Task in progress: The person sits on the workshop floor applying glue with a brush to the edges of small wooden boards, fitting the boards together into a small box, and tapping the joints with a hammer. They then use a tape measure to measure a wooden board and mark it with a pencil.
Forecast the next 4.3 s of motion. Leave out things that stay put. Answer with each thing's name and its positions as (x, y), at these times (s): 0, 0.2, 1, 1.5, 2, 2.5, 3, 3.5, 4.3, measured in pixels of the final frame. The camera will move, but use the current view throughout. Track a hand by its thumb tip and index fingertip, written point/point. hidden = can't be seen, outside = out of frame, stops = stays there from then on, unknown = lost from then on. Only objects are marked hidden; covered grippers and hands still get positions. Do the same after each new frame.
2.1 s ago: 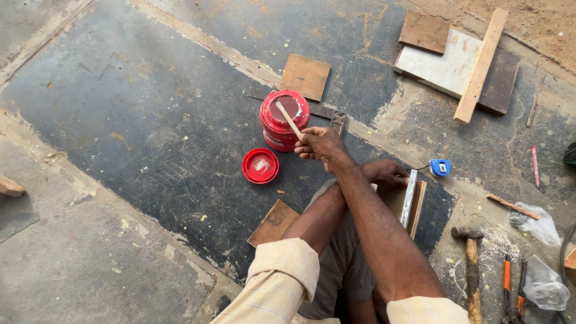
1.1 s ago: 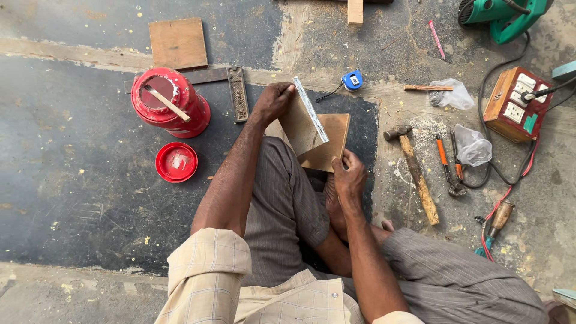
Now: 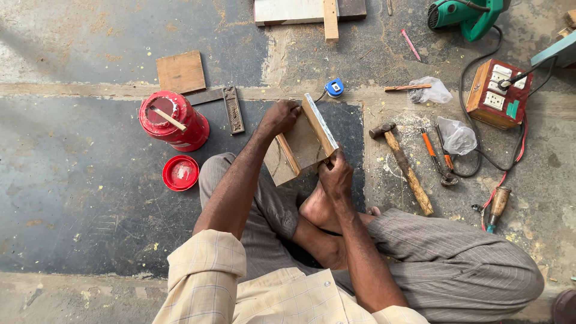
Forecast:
partly built wooden box assembly: (300, 140) (294, 144) (297, 146) (297, 134) (293, 135) (292, 140) (270, 151) (291, 137) (293, 142)
small plywood board with dark smudge: (206, 201) (206, 201) (206, 201) (206, 201) (209, 202) (203, 150) (311, 133) (338, 129) (343, 160)
left hand: (301, 106)/(301, 109) (294, 109)/(296, 111) (295, 114)/(297, 111) (209, 112)/(211, 115) (216, 214)/(203, 212) (202, 170)/(189, 150) (311, 142)/(309, 133) (310, 146)/(314, 143) (208, 119)/(234, 94)
right hand: (323, 160)/(332, 149) (318, 166)/(323, 164) (323, 164)/(327, 160) (320, 143)/(329, 149) (317, 145)/(327, 148) (318, 151)/(327, 149) (326, 162)/(330, 158) (361, 148)/(358, 136) (358, 167)/(371, 162)

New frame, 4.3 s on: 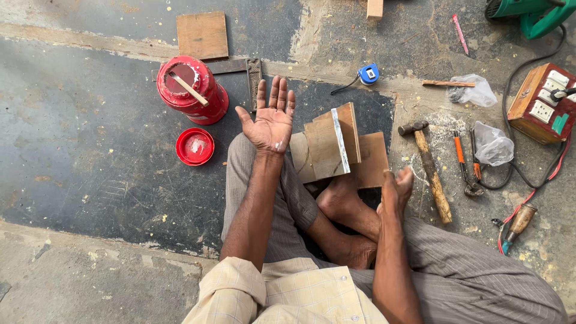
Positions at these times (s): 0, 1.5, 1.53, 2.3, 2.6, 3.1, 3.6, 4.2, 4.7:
partly built wooden box assembly: (327, 144) (327, 144) (327, 144) (324, 143) (316, 138) (314, 146) (313, 147) (314, 145) (309, 147)
small plywood board with dark smudge: (369, 161) (369, 161) (369, 161) (369, 161) (369, 161) (369, 161) (369, 161) (385, 138) (356, 114)
left hand: (235, 105)/(266, 81) (276, 103)/(287, 82) (287, 104)/(292, 83) (341, 115)/(342, 98) (331, 105)/(328, 97) (324, 108)/(324, 109) (322, 114)/(324, 108) (321, 111)/(322, 108) (324, 109)/(326, 105)
right hand: (384, 172)/(398, 167) (365, 147)/(368, 127) (367, 154)/(373, 132) (347, 153)/(355, 147) (333, 164)/(345, 159) (343, 163)/(359, 150) (356, 177)/(368, 154) (368, 162)/(398, 141) (343, 144)/(369, 115)

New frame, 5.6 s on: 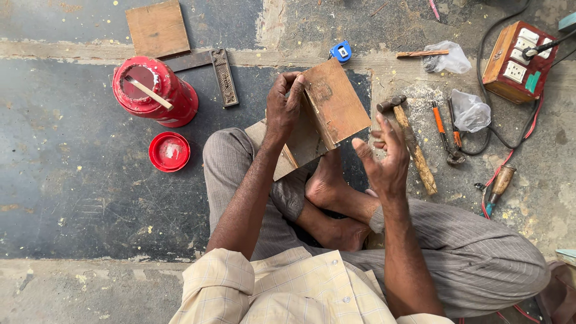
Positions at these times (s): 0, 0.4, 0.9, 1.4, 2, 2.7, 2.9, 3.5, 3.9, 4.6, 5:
left hand: (300, 79)/(300, 78) (299, 83)/(302, 80) (300, 84)/(302, 80) (300, 82)/(303, 79) (301, 80)/(304, 76) (310, 83)/(308, 78) (309, 85)/(308, 76) (318, 95)/(304, 67) (316, 97)/(303, 73) (319, 92)/(304, 69) (319, 91)/(303, 67)
right hand: (349, 144)/(372, 114) (341, 149)/(351, 131) (337, 151)/(347, 136) (334, 147)/(342, 139) (334, 146)/(343, 138) (335, 145)/(344, 136) (335, 145)/(344, 136) (335, 145)/(344, 136) (342, 146)/(355, 139) (344, 144)/(353, 132) (346, 140)/(351, 132)

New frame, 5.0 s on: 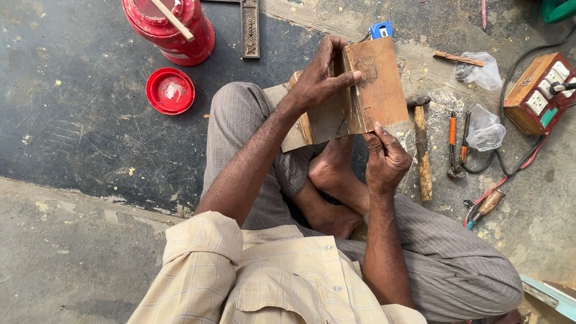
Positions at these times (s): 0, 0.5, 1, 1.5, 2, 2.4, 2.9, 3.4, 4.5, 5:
wooden-handled hammer: (421, 147) (421, 147) (421, 147) (421, 147) (421, 144) (443, 139) (379, 137) stops
right hand: (369, 135)/(375, 128) (360, 130)/(375, 126) (361, 129)/(371, 127) (353, 121)/(375, 120) (406, 150)/(427, 140) (426, 138)/(437, 126) (411, 116)/(438, 108) (351, 107)/(378, 68) (352, 109)/(376, 74) (363, 112)/(409, 84)

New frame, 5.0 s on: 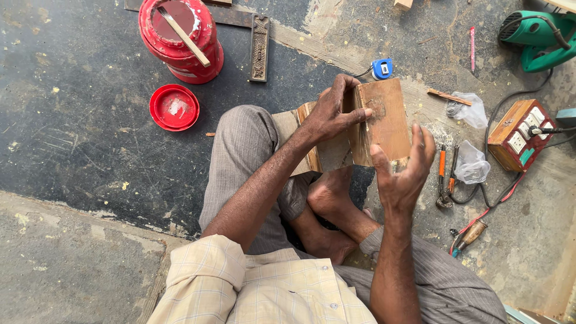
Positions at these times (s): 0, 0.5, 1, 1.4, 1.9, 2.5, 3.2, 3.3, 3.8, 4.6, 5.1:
wooden-handled hammer: (399, 167) (399, 167) (399, 167) (399, 167) (399, 192) (459, 120) (462, 142) (449, 159) (409, 168) (453, 150) (424, 128)
right hand: (371, 148)/(414, 125) (368, 167)/(377, 164) (367, 167)/(375, 164) (367, 166)/(375, 161) (387, 175)/(411, 160) (409, 158)/(431, 131) (408, 170)/(437, 147) (390, 174)/(410, 163) (368, 172)/(388, 167) (411, 178)/(437, 150) (406, 160)/(424, 133)

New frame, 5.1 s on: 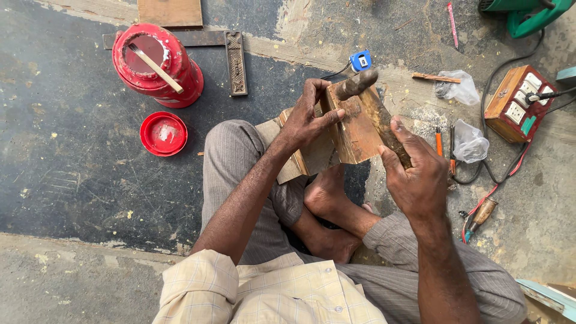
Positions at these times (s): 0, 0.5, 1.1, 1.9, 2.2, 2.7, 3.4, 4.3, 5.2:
partly built wooden box assembly: (315, 148) (315, 150) (314, 150) (314, 151) (315, 151) (314, 151) (318, 154) (343, 181) (346, 191)
small plywood board with dark smudge: (358, 122) (361, 118) (359, 121) (358, 121) (357, 122) (356, 123) (373, 134) (390, 181) (390, 204)
wooden-handled hammer: (382, 123) (409, 120) (372, 134) (373, 134) (377, 135) (378, 138) (380, 217) stops
left hand: (343, 112)/(328, 85) (344, 112)/(329, 86) (343, 113)/(329, 87) (341, 116)/(315, 67) (342, 118)/(317, 67) (343, 119)/(317, 67) (349, 140)/(348, 112) (363, 208)/(369, 192) (355, 240)/(368, 219)
right hand: (384, 152)/(398, 123) (393, 147)/(412, 118) (375, 158)/(386, 128) (374, 156)/(387, 130) (369, 158)/(384, 133) (368, 161)/(382, 134) (408, 173)/(420, 157) (353, 212)/(412, 155) (358, 221)/(412, 168)

